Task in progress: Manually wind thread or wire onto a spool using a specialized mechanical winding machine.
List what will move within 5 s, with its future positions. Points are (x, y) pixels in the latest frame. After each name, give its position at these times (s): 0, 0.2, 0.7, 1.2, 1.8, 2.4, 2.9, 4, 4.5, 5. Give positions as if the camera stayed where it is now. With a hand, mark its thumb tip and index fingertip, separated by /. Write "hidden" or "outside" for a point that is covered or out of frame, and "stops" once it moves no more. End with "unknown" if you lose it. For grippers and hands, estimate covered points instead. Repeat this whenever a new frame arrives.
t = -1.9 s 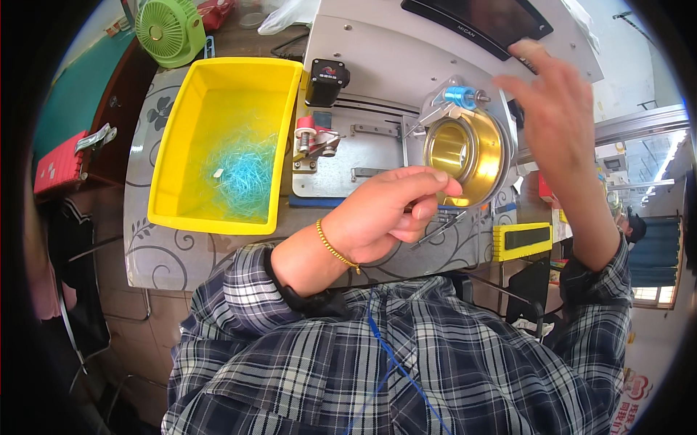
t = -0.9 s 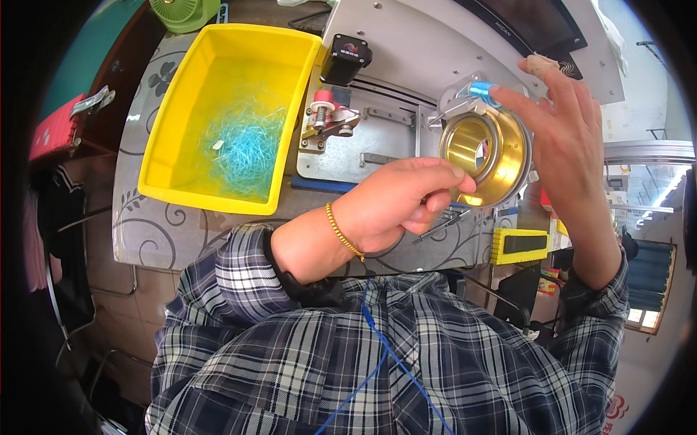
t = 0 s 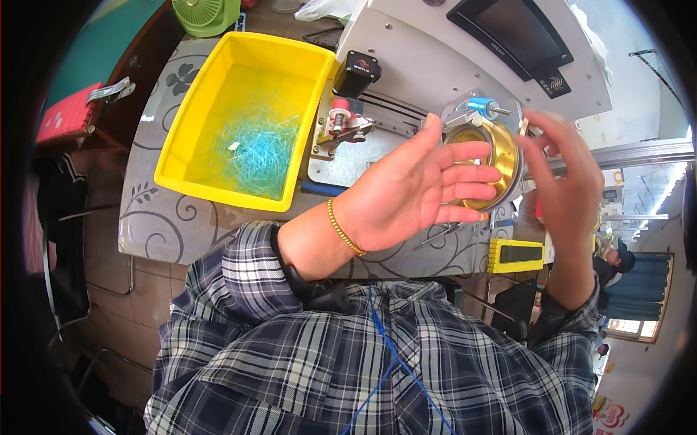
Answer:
small brass knurled nut: (524, 126) (517, 114) (510, 111) stops
left hand: (424, 108)/(490, 150) (428, 113)/(489, 154) (436, 126)/(487, 164) (443, 132)/(485, 166) (447, 137)/(486, 169) (454, 147)/(484, 174) (442, 154)/(468, 170) (440, 166)/(461, 181) (457, 175)/(474, 188) (469, 190)/(485, 199)
right hand: (515, 146)/(519, 119) (521, 128)/(522, 103) (515, 124)/(517, 103) (511, 118)/(522, 109) (506, 96)/(528, 124) (514, 125)/(517, 100) (505, 120)/(519, 111) (509, 125)/(527, 111) (512, 142)/(521, 110) (519, 141)/(525, 100)

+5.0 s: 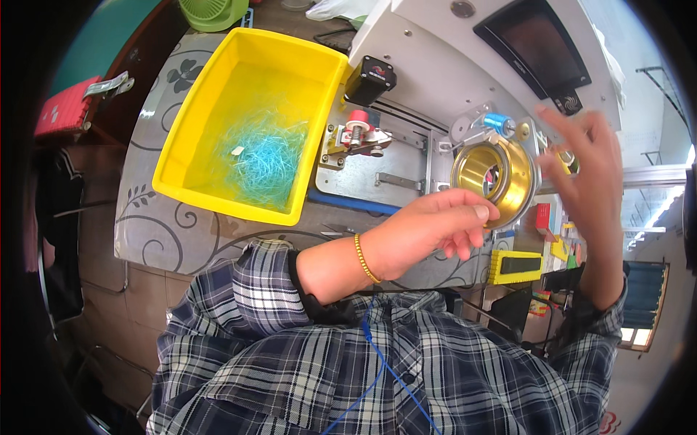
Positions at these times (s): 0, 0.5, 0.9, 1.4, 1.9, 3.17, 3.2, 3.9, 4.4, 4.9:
left hand: (482, 209)/(494, 217) (489, 215)/(498, 222) (491, 219)/(500, 225) (493, 221)/(502, 229) (494, 224)/(502, 230) (496, 232)/(503, 237) (496, 232)/(503, 237) (485, 229)/(493, 232) (480, 223)/(489, 224) (488, 118)/(479, 100)
right hand: (532, 161)/(541, 120) (532, 164)/(540, 122) (530, 162)/(537, 128) (536, 146)/(548, 122) (525, 140)/(529, 121) (527, 143)/(533, 121) (527, 142)/(532, 120) (515, 138)/(506, 123) (516, 107)/(513, 104) (515, 99)/(515, 98)

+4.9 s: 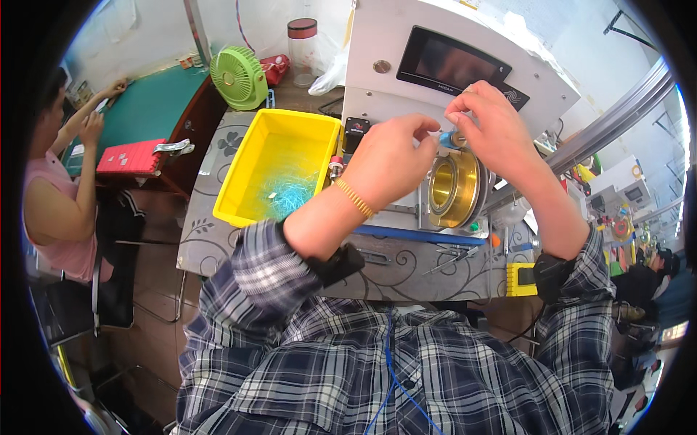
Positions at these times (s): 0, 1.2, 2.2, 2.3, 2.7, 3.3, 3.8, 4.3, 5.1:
light blue thread strand: (440, 130) (433, 161) (421, 145) (420, 144) (419, 150) (407, 147) (414, 145) stops
left hand: (432, 139)/(430, 128) (429, 150)/(427, 159) (397, 145)/(391, 147) (393, 146)/(388, 148) (392, 156)/(388, 156) (382, 150)/(379, 147) stops
right hand: (458, 116)/(460, 115) (438, 208)/(434, 186) (498, 167)/(493, 148) (499, 160)/(494, 140) (484, 33)/(485, 18) (456, 163)/(455, 161) (386, 207)/(379, 205) (389, 200)/(383, 198) (391, 199)/(383, 198)

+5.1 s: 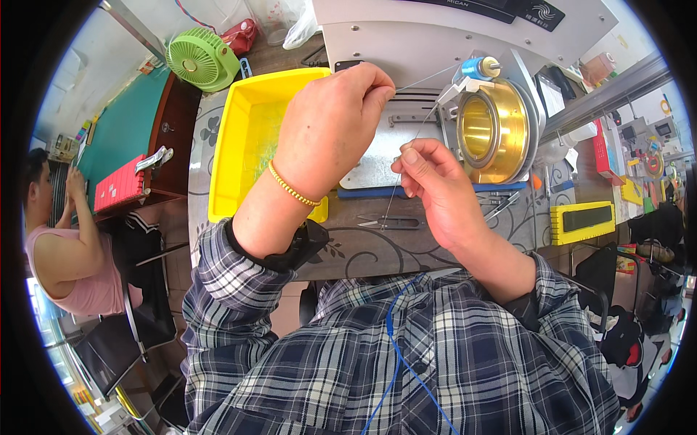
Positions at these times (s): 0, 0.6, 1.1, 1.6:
light blue thread strand: (426, 78) (431, 81) (432, 76) (449, 67)
thin wire threading needle: (393, 194) (389, 174) (400, 145) (414, 131)
left hand: (386, 91)/(379, 92) (396, 96)/(390, 89) (408, 85)/(401, 76) (448, 68)/(451, 54)
right hand: (410, 151)/(400, 150) (409, 139)/(385, 136) (448, 150)/(451, 122) (467, 86)/(468, 72)

